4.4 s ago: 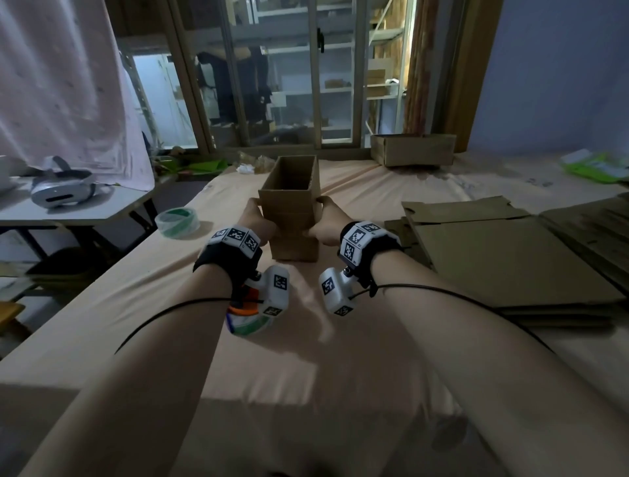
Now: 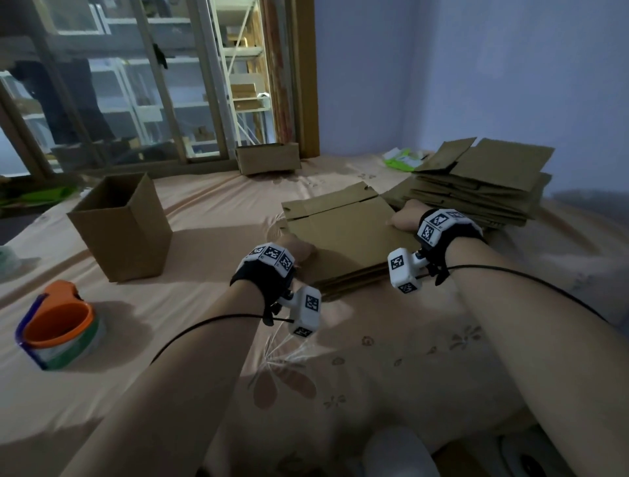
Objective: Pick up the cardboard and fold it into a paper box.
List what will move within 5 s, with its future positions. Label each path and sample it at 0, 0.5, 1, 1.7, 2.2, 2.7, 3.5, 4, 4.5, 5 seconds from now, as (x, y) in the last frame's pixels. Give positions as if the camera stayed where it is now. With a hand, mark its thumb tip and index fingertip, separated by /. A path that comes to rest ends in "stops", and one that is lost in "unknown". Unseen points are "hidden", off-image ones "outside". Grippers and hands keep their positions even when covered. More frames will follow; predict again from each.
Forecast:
large folding cardboard box: (346, 231) (303, 212) (220, 272) (207, 268) (204, 269) (218, 263) (222, 262) (234, 262) (213, 262) (225, 256)
left hand: (316, 245)/(305, 247) (265, 239)/(257, 244) (134, 163)/(125, 191) (109, 180)/(125, 199) (111, 189)/(118, 207) (127, 184)/(144, 222) (120, 188)/(145, 201) (138, 198)/(139, 193) (173, 209)/(166, 201) (159, 235)/(168, 211)
right hand: (391, 221)/(404, 217) (346, 174)/(356, 170) (198, 190)/(212, 194) (239, 186)/(244, 174) (256, 175)/(238, 170) (247, 176)/(263, 174) (237, 173)/(271, 175) (200, 162)/(221, 156) (162, 240)/(158, 232) (263, 177)/(264, 169)

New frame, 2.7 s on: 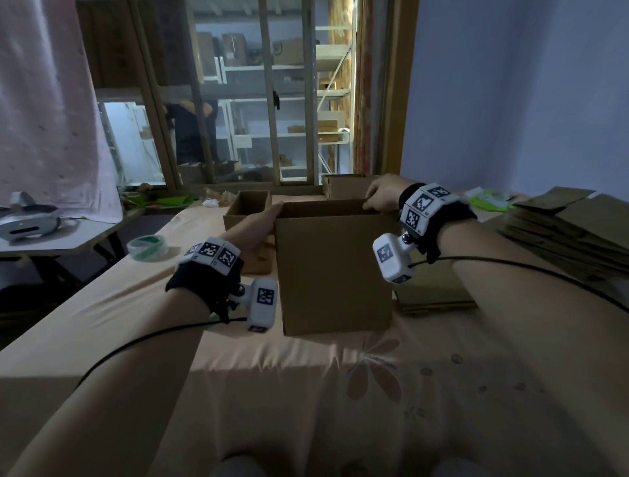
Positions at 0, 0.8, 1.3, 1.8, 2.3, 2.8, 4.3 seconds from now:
large folding cardboard box: (333, 268) (335, 267) (349, 267) (335, 264) (339, 262) (340, 265) (324, 275)
left hand: (290, 199)/(284, 228) (281, 202)/(288, 213) (287, 211)/(285, 207) (311, 221)/(303, 215) (296, 239)/(303, 222) (295, 242)/(303, 223) (300, 231)/(301, 209)
right hand: (365, 201)/(374, 201) (356, 199)/(380, 203) (340, 189)/(349, 185) (309, 242)/(306, 236) (381, 204)/(377, 198) (391, 222)/(387, 231) (326, 228)/(332, 222)

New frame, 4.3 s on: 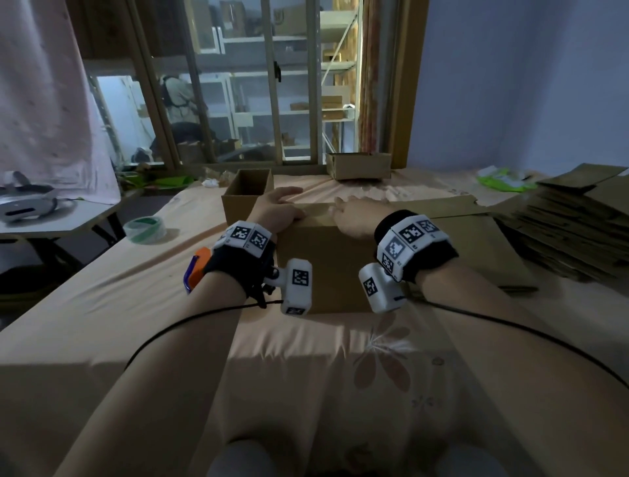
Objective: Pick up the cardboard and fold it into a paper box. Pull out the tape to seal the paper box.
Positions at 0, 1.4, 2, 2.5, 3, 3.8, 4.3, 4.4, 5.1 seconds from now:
large folding cardboard box: (332, 261) (300, 285) (331, 340) stops
orange and blue tape dispenser: (198, 269) (206, 272) (245, 302) (282, 331) (307, 331) (302, 340) (303, 335) (302, 335) (297, 332)
left hand: (304, 212)/(305, 188) (207, 276)/(202, 272) (249, 305)/(260, 298) (293, 338)/(302, 325) (313, 333)/(316, 326) (308, 340)/(312, 334) (309, 338)/(308, 339) (306, 339)/(309, 335) (301, 331)/(307, 333)
right hand: (332, 208)/(339, 202) (293, 194)/(293, 192) (285, 241)/(292, 257) (304, 259)/(317, 270) (318, 283)/(330, 265) (314, 299)/(329, 277) (317, 287)/(325, 288) (314, 277)/(325, 284) (299, 315)/(306, 315)

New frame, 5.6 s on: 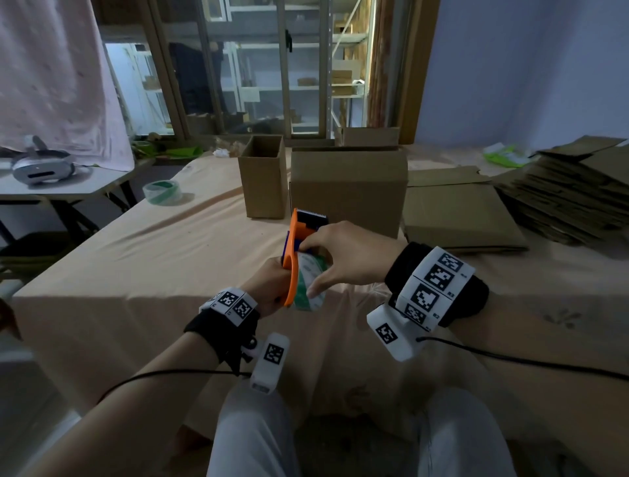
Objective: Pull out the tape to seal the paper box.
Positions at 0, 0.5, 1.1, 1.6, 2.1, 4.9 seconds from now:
orange and blue tape dispenser: (304, 261) (300, 260) (304, 260) (312, 266) (311, 268) (292, 284)
left hand: (309, 275)/(313, 270) (310, 269)/(313, 266) (311, 271)/(313, 268) (314, 276)/(316, 276) (307, 280)/(309, 280) (280, 294)/(285, 296)
right hand: (305, 294)/(298, 258) (301, 251)/(302, 250) (313, 240)/(314, 243) (329, 215)/(331, 217) (330, 218)/(335, 222) (348, 159)/(349, 160)

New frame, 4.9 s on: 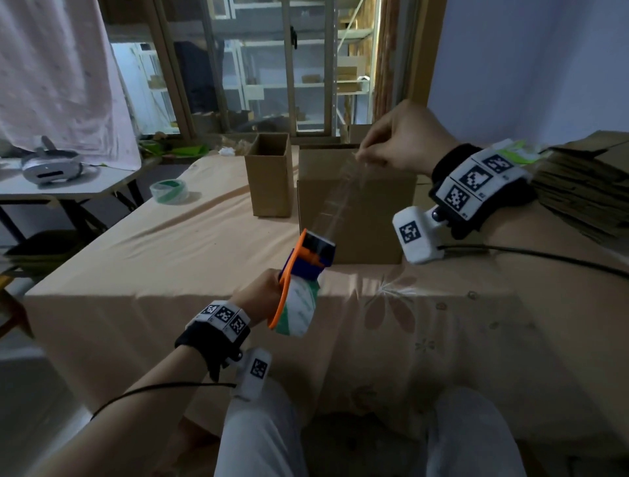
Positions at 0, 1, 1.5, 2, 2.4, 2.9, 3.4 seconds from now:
orange and blue tape dispenser: (300, 283) (285, 269) (264, 248) (266, 241) (269, 237) (275, 233) (285, 228)
left hand: (288, 293)/(293, 295) (275, 267)/(279, 275) (245, 251)/(259, 225) (239, 246)/(255, 219) (247, 241)/(259, 213) (245, 232)/(265, 208) (259, 224)/(279, 199)
right hand: (358, 157)/(358, 158) (375, 173)/(374, 186) (380, 208)/(378, 199) (378, 235)/(378, 238) (377, 225)/(379, 224) (392, 214)/(391, 214) (415, 201)/(415, 200)

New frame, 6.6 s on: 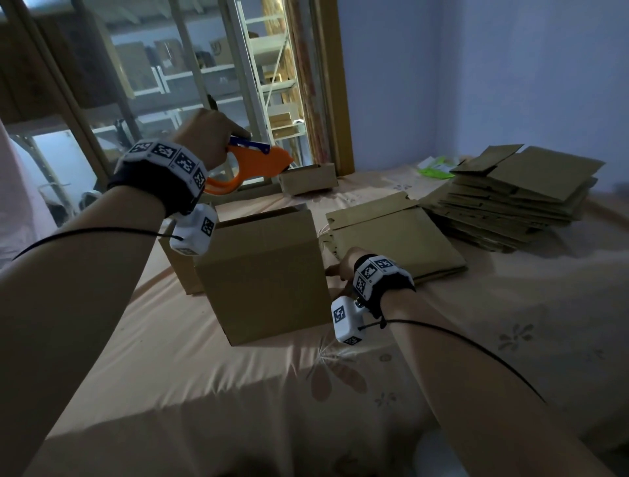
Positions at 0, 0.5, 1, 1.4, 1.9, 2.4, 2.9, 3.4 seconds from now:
large folding cardboard box: (267, 275) (267, 276) (264, 276) (263, 275) (264, 276) (264, 277) (262, 277) (249, 280)
orange and blue tape dispenser: (250, 164) (255, 160) (252, 160) (260, 155) (275, 152) (276, 155) (270, 152) (280, 149)
left hand: (221, 139)/(242, 137) (225, 134)/(248, 130) (219, 139)/(243, 135) (224, 129)/(250, 126) (235, 126)/(261, 123) (237, 130)/(262, 125) (231, 129)/(255, 125) (248, 131)/(264, 120)
right hand: (328, 271)/(343, 267) (308, 196)/(311, 209) (276, 250)/(295, 239) (289, 256)/(302, 257) (290, 257)/(308, 274) (292, 260)/(316, 276) (297, 259)/(324, 265) (262, 247)/(264, 225)

